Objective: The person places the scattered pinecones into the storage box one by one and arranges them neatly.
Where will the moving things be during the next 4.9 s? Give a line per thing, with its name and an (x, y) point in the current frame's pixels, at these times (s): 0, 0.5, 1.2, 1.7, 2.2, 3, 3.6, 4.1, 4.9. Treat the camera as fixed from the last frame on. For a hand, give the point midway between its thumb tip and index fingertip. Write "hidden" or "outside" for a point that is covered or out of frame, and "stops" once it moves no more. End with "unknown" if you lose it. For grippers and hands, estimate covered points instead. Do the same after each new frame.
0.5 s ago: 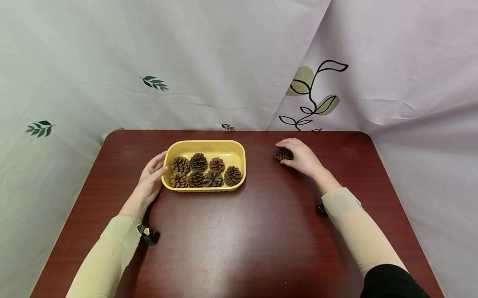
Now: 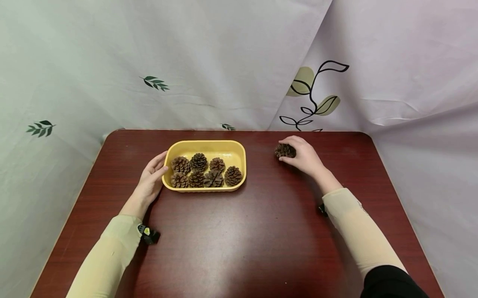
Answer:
brown pinecone: (285, 151) (280, 148) (259, 146) (244, 147) (232, 151) (232, 153) (232, 155) stops
right hand: (277, 151) (272, 147) (253, 143) (237, 143) (226, 148) (224, 152) (222, 154) stops

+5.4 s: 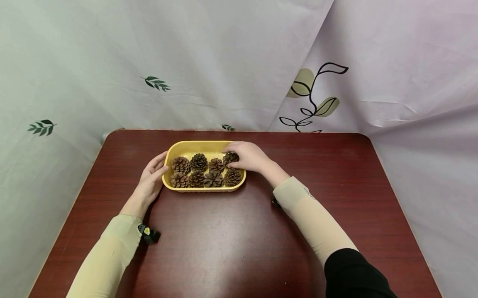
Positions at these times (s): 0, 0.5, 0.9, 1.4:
left hand: (162, 158) (162, 159) (163, 159) (148, 156)
right hand: (220, 159) (226, 155) (245, 150) (274, 147)

